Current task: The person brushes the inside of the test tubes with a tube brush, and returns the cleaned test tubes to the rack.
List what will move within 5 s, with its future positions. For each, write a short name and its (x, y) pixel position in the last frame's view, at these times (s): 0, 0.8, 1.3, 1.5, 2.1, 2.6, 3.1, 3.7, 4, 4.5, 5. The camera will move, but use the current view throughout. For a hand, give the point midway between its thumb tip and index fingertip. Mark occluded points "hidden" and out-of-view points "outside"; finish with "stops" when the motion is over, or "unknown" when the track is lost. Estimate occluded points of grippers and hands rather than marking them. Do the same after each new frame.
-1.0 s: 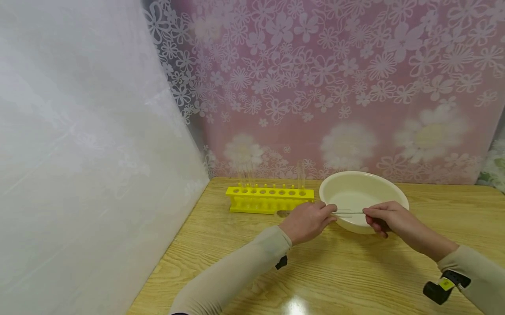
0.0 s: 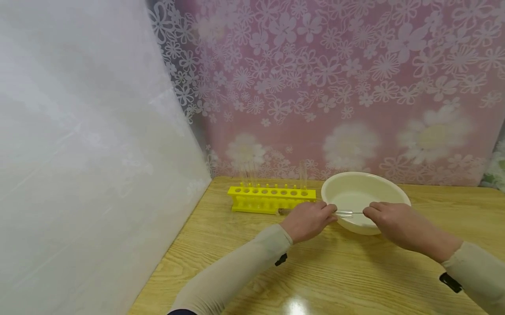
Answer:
wire tube brush with tan bristles: (330, 213) (353, 211) (365, 212) (361, 208) (327, 211) (325, 211) (352, 212) (361, 207) (337, 212) (326, 214) (358, 209)
clear glass test tube: (315, 213) (301, 213) (299, 213) (298, 211) (314, 210) (311, 211) (301, 212) (295, 211) (305, 212) (311, 213) (292, 212)
left hand: (340, 216) (326, 216) (323, 217) (323, 213) (340, 215) (336, 216) (325, 213) (319, 214) (332, 215) (337, 217) (316, 216)
right hand: (374, 218) (394, 217) (415, 214) (412, 212) (366, 218) (367, 222) (398, 217) (410, 209) (380, 215) (366, 219) (404, 208)

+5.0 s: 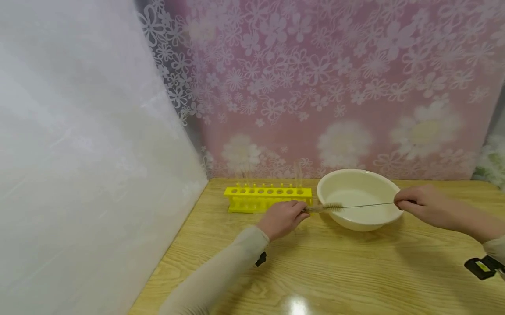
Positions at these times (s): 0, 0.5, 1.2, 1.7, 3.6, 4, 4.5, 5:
wire tube brush with tan bristles: (353, 207) (342, 207) (318, 210) (334, 208) (399, 195) (402, 196) stops
clear glass test tube: (288, 211) (293, 210) (304, 211) (299, 211) (305, 195) (309, 192) stops
left hand: (312, 214) (318, 212) (329, 213) (323, 214) (326, 198) (328, 195) stops
right hand: (397, 204) (384, 203) (354, 212) (378, 207) (456, 182) (456, 181) (455, 183) (453, 185)

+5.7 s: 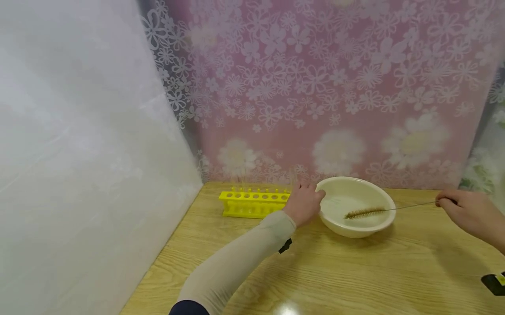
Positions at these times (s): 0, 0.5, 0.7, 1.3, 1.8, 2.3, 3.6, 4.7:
wire tube brush with tan bristles: (394, 209) (393, 209) (393, 207) (394, 207) (392, 208) (389, 208) (386, 207) (380, 210)
clear glass test tube: (305, 196) (298, 191) (292, 187) (252, 177) (249, 179) (248, 184) (248, 191) (249, 191)
left hand: (325, 198) (316, 180) (308, 173) (266, 165) (261, 175) (261, 179) (260, 183) (302, 184)
right hand: (440, 198) (442, 197) (443, 197) (444, 195) (440, 197) (434, 196) (431, 196) (420, 202)

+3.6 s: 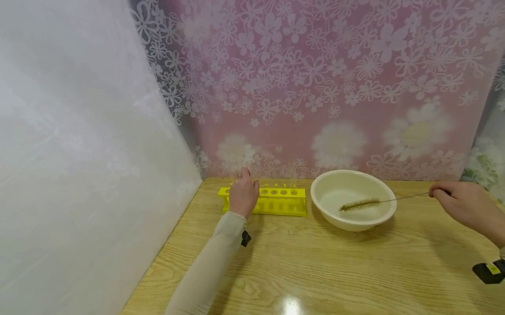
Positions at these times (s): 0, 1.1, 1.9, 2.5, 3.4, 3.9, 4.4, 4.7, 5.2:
wire tube brush with tan bristles: (387, 200) (381, 204) (381, 196) (385, 191) (385, 183) (385, 186) (380, 189) (360, 192) (329, 198)
clear glass test tube: (294, 186) (294, 185) (291, 175) (302, 183) (302, 196) (301, 196) (302, 197) (312, 197) (319, 200)
left hand: (259, 179) (301, 179) (302, 163) (317, 171) (321, 196) (321, 196) (328, 196) (334, 199) (341, 200)
right hand: (433, 188) (421, 194) (426, 187) (435, 181) (442, 175) (441, 175) (429, 178) (409, 183) (367, 193)

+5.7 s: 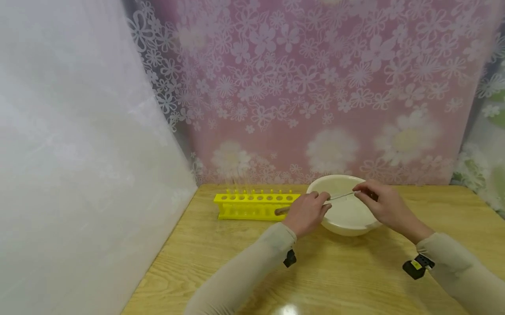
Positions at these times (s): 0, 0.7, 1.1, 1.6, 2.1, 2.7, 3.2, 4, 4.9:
wire tube brush with tan bristles: (321, 202) (319, 207) stops
left hand: (335, 204) (332, 210) stops
right hand: (358, 195) (357, 203) (355, 204) (358, 206) (360, 208) (356, 208) (355, 212) (353, 206) (361, 208)

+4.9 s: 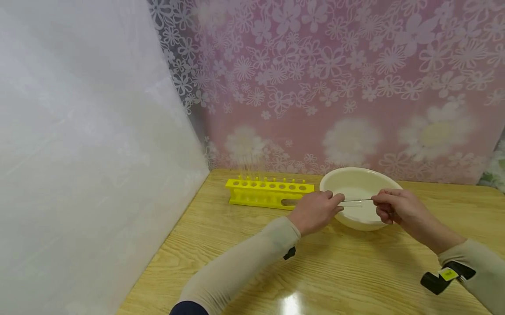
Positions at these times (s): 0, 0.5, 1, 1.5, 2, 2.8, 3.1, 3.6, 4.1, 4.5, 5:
right hand: (380, 203) (372, 203) (373, 208) (375, 199) (373, 199) (378, 205) (375, 204) (374, 204) (372, 213) (373, 213) (376, 206)

